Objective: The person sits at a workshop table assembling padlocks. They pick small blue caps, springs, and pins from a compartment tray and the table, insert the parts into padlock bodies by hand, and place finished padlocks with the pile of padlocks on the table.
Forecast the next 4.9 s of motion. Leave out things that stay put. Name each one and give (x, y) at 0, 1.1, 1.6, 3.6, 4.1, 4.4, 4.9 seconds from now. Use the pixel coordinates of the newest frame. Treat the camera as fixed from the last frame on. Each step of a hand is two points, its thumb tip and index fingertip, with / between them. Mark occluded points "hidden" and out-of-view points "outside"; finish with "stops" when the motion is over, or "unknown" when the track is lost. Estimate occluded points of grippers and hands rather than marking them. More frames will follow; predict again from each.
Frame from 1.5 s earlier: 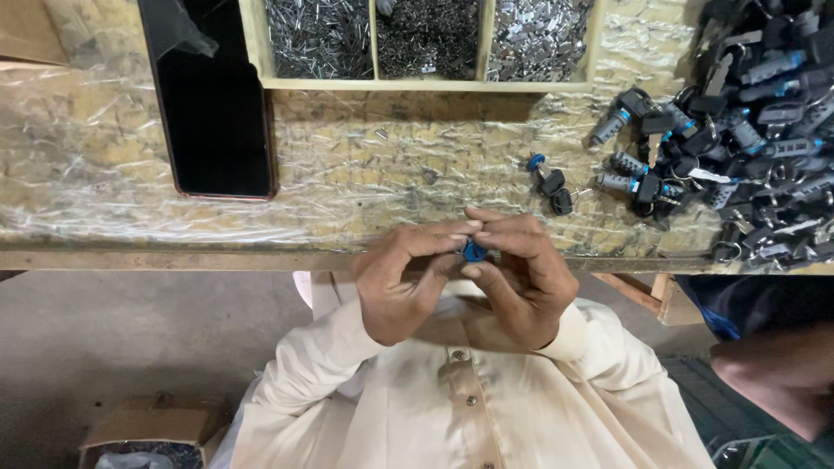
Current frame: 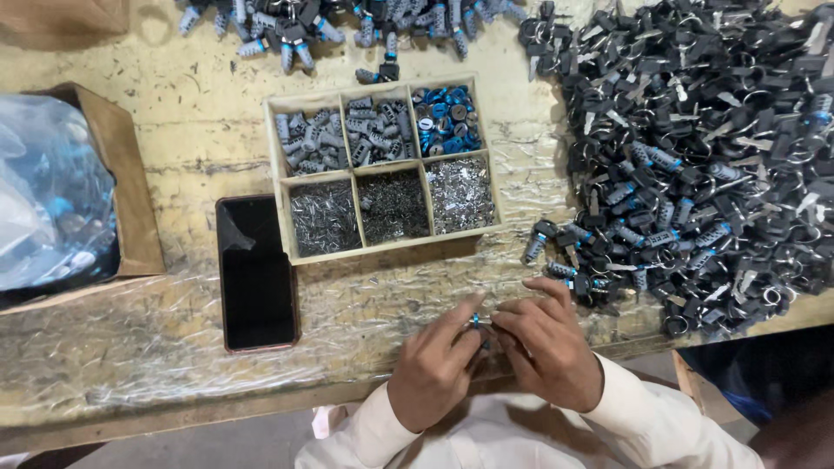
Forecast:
grey lock cylinder with blue cap: (477, 319) (416, 384) (442, 376) hidden hidden hidden hidden
left hand: (468, 354)/(475, 337) (426, 379)/(431, 362) (441, 378)/(446, 360) (439, 419)/(402, 351) (440, 410)/(423, 351) (432, 394)/(422, 347) (434, 395)/(429, 363)
right hand: (507, 330)/(500, 315) (554, 298)/(561, 265) (581, 320)/(581, 287) unknown

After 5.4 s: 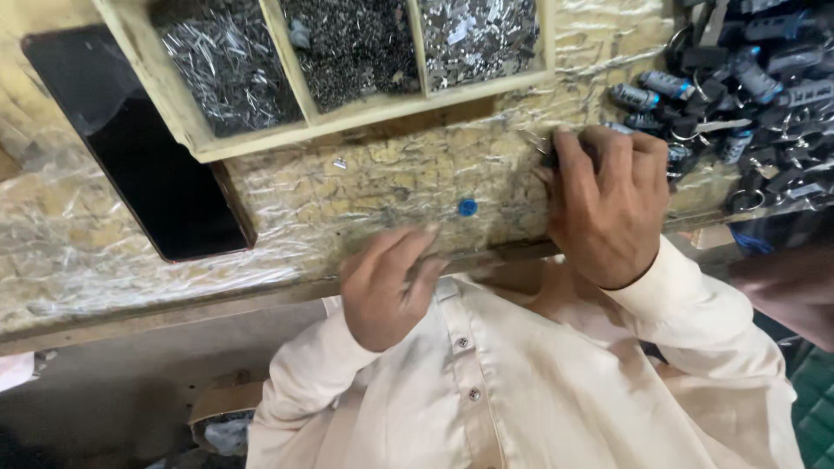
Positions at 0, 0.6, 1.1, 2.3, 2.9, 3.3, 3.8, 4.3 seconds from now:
tiny metal plate: (340, 163) (340, 163) (340, 163) hidden hidden hidden hidden (361, 288)
left hand: (448, 251)/(439, 226) (450, 258)/(454, 232) (399, 232)/(388, 221) (343, 196)/(335, 176) (396, 224)/(389, 207) (441, 313)/(436, 301) (419, 335)/(425, 322) (415, 293)/(406, 284)
right hand: (552, 172)/(561, 131) (491, 257)/(485, 241) outside (467, 195)/(458, 172) (476, 192)/(465, 173) (455, 326)/(452, 295) (448, 190)/(440, 161) (432, 178)/(414, 171)

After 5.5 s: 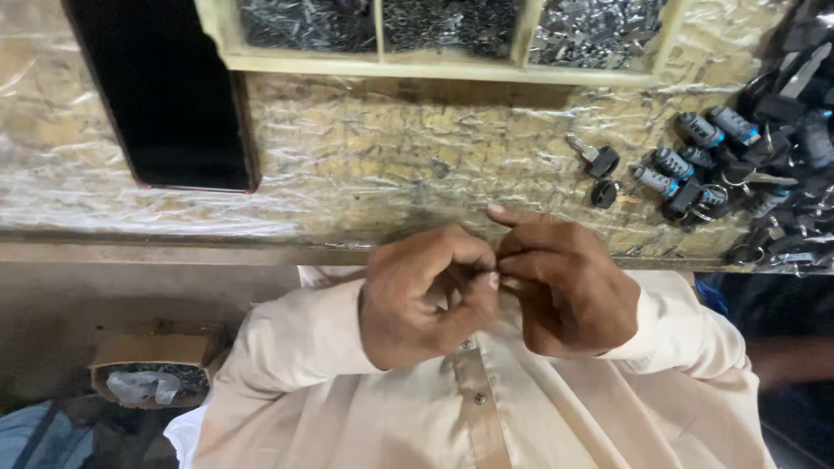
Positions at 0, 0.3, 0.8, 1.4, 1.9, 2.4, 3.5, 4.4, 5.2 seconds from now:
tiny metal plate: (495, 271) hidden hidden hidden hidden hidden (497, 264) (462, 228) hidden
left hand: (490, 281)/(484, 267) (445, 259)/(442, 242) (458, 255)/(458, 245) (454, 251)/(456, 236) (459, 245)/(462, 229) (442, 240)/(445, 234) (490, 265)/(490, 260) (453, 226)/(460, 221) (487, 140)/(487, 129)
right hand: (519, 268)/(511, 263) (363, 46)/(324, 38) (418, 39)/(383, 16) (394, 39)/outside outside (311, 89)/(272, 58) (519, 262)/(519, 255) (500, 175)/(523, 120) outside

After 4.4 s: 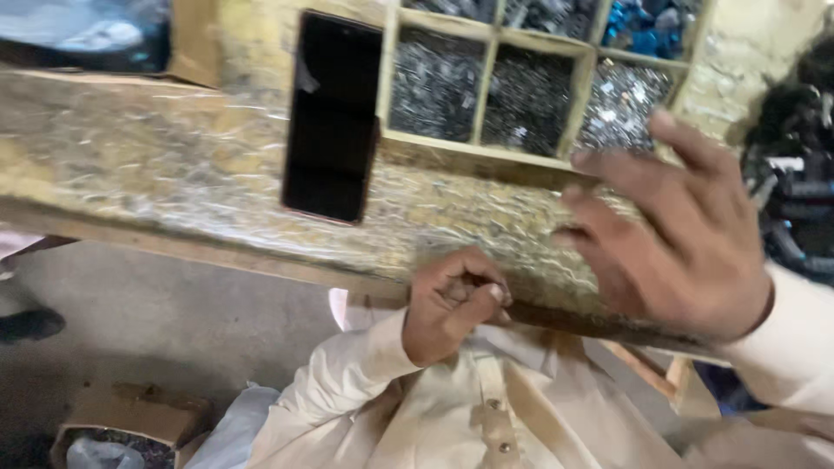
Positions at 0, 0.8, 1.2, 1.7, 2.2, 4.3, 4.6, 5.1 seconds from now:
grey lock cylinder: hidden hidden (511, 295) (514, 323) (513, 338) hidden (484, 303) (510, 324)
left hand: (494, 291)/(500, 287) (524, 231)/(523, 224) (482, 314)/(488, 308) (495, 327)/(504, 321) (496, 341)/(492, 336) (508, 322)/(512, 317) (482, 309)/(476, 300) (497, 322)/(505, 301)
right hand: (549, 235)/(569, 195) outside (529, 309)/(511, 277) (537, 321)/(534, 297) (521, 353)/(522, 325) (695, 53)/(691, 48) (532, 332)/(524, 301) (513, 342)/(538, 321)

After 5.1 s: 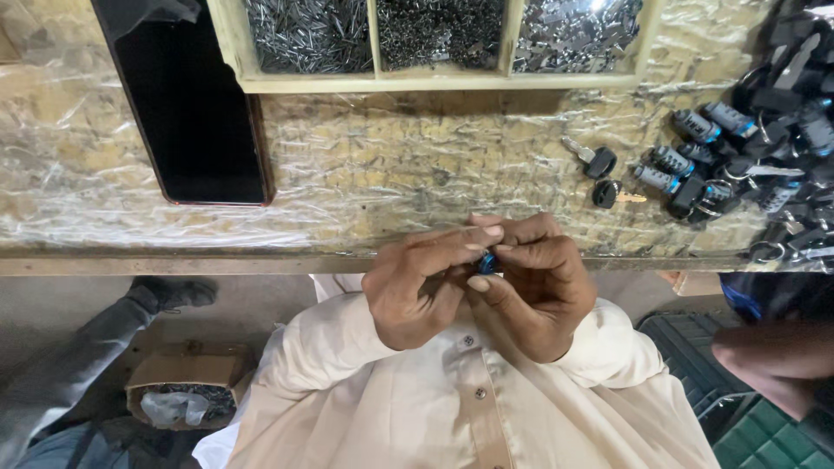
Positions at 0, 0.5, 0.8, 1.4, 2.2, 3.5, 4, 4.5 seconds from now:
pair of black-headed keys on a ring: (602, 175) (602, 175) (602, 175) (511, 281) hidden hidden hidden hidden
grey lock cylinder: (480, 266) (458, 292) (456, 306) (462, 269) hidden hidden hidden hidden
small blue cap: (487, 263) (462, 291) (463, 306) (471, 270) hidden hidden hidden hidden
left hand: (466, 265)/(466, 246) (458, 294)/(461, 260) (466, 311)/(470, 290) (468, 267)/(468, 244) (449, 267)/(460, 250) (466, 292)/(475, 269) (416, 268)/(418, 259) (447, 255)/(450, 247)
right hand: (487, 282)/(510, 257) (476, 292)/(477, 288) (506, 307)/(524, 265) (512, 289)/(516, 259) (495, 298)/(489, 267) (517, 267)/(521, 277) (490, 202)/(505, 135) (489, 25)/outside

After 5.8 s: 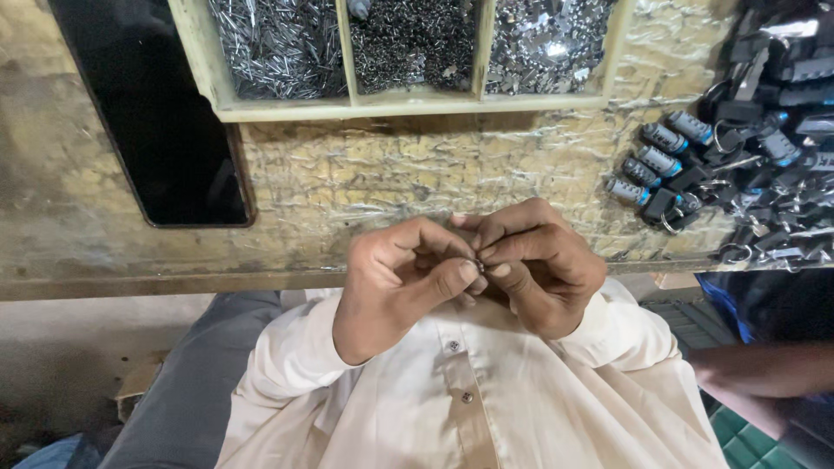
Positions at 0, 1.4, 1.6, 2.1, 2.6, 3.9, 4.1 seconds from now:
tiny metal plate: (478, 264) (480, 268) (480, 270) hidden hidden hidden (441, 244)
left hand: (464, 269)/(467, 262) (466, 274)/(467, 262) (471, 274)/(470, 262) (424, 255)/(426, 249) (436, 249)/(432, 240) (414, 239)/(421, 229) (435, 246)/(437, 234)
right hand: (498, 258)/(490, 254) (500, 262)/(495, 255) (499, 265)/(495, 257) (372, 80)/(354, 57) (351, 70)/(319, 29) (480, 229)/(478, 219) (472, 245)/(475, 247)

